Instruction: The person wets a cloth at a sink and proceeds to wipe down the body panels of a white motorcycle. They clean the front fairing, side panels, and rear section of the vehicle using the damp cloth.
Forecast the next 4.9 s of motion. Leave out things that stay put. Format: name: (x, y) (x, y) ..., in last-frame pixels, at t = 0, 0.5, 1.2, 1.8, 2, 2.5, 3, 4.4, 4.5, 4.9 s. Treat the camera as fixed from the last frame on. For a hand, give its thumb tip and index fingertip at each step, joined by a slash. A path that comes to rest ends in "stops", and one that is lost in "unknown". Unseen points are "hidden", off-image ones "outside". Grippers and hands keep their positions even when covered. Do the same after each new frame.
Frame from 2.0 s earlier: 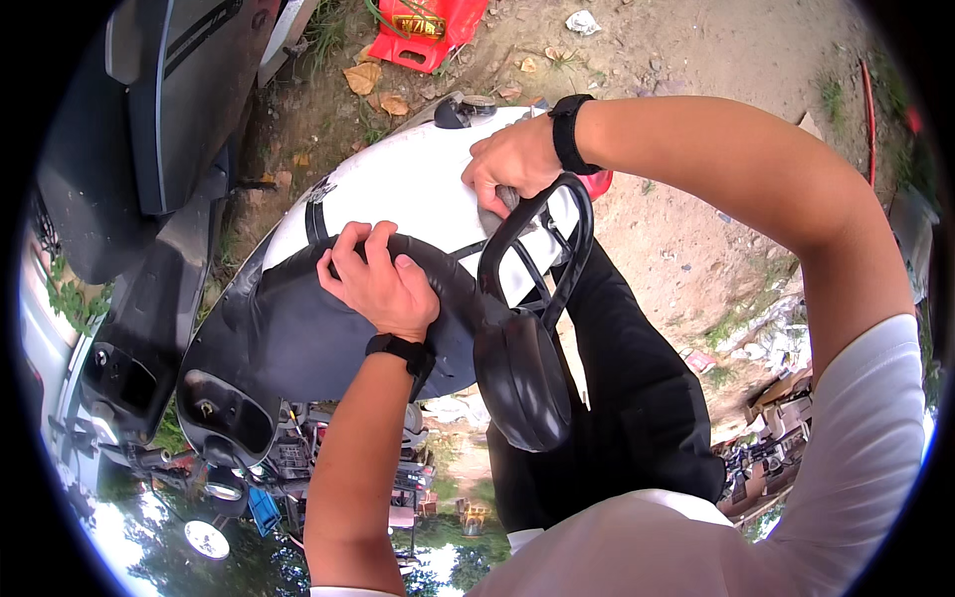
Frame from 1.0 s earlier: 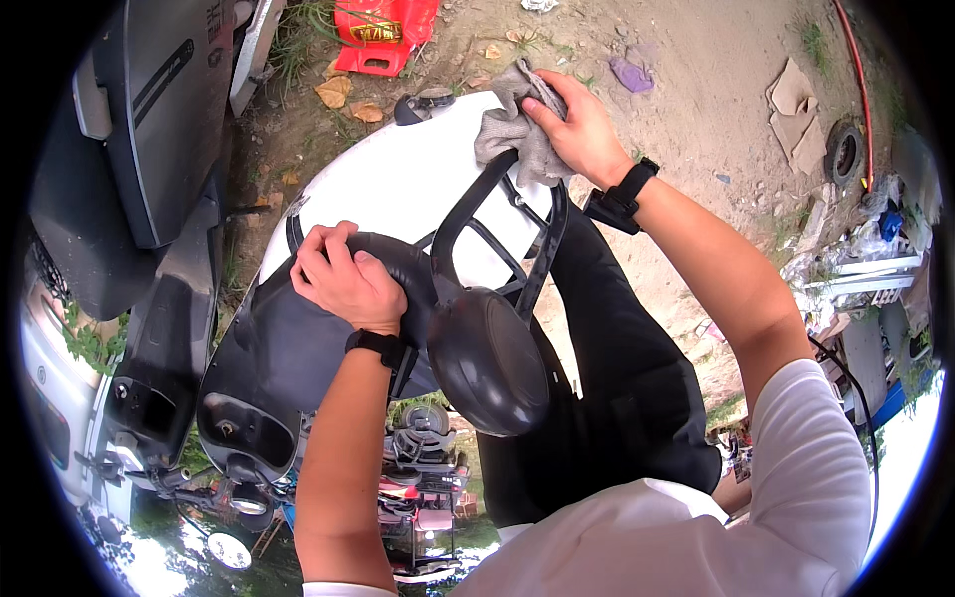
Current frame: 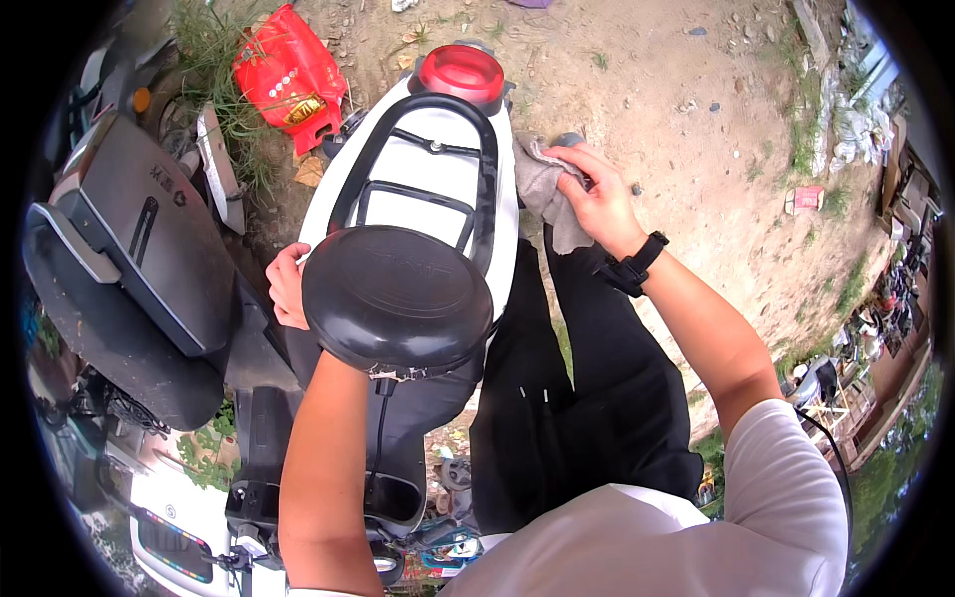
grey cleaning cloth: (548, 188) (486, 209) (435, 193) (499, 275) (511, 289) (499, 171) (465, 199) (523, 175) (525, 130) (516, 149)
left hand: (319, 244)/(307, 246) (354, 268)/(319, 244) (365, 271)/(339, 247) (365, 274)/(345, 252) (363, 277)/(344, 256) (364, 270)/(349, 252) (371, 266)/(359, 253) (313, 264)/(318, 253) stops
right hand: (553, 177)/(537, 152) (493, 262)/(469, 241) (441, 226)/(405, 200) (516, 311)/(503, 316) (522, 319)/(505, 318) (503, 168)/(505, 137) (467, 227)/(471, 192) (498, 171)/(504, 142) (519, 142)/(519, 115) (510, 160)/(483, 139)

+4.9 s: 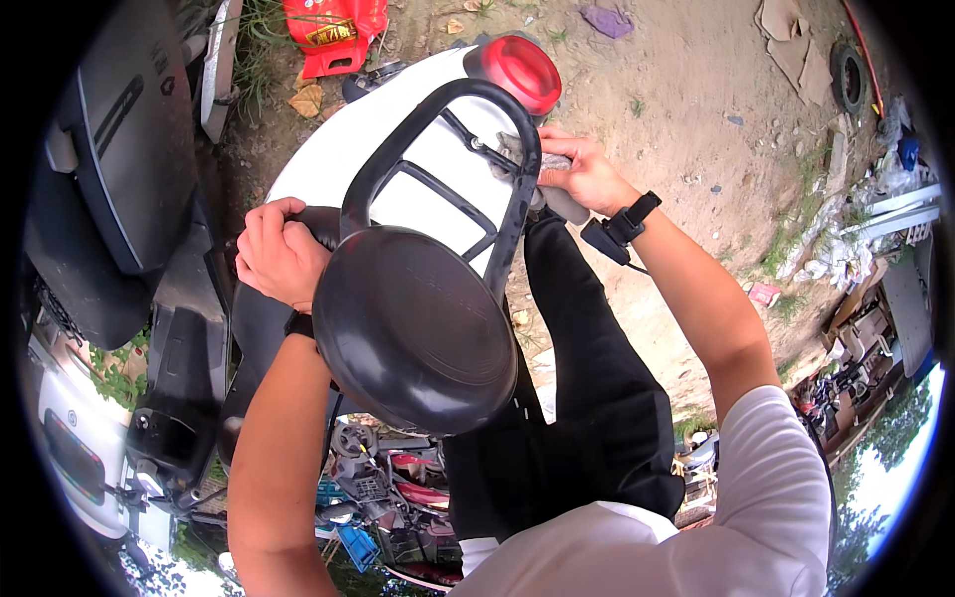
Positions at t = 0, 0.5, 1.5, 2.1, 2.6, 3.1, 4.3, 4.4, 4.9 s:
grey cleaning cloth: (543, 173) (519, 152) (480, 129) (546, 205) (677, 423) (706, 409) (710, 577) (708, 582) outside
left hand: (288, 223)/(299, 206) (279, 230)/(290, 212) (310, 210)/(289, 203) (297, 199)/(308, 194) (317, 167)/(302, 144) (395, 372)/(398, 359) (712, 591)/(725, 591) outside outside
right hand: (533, 181)/(515, 149) (510, 162)/(519, 128) (488, 120)/(466, 111) (576, 204)/(573, 190) (686, 420)/(697, 413) (719, 418)/(730, 406) (708, 555)/(720, 560) (703, 559)/(714, 565) (714, 572)/(722, 572)

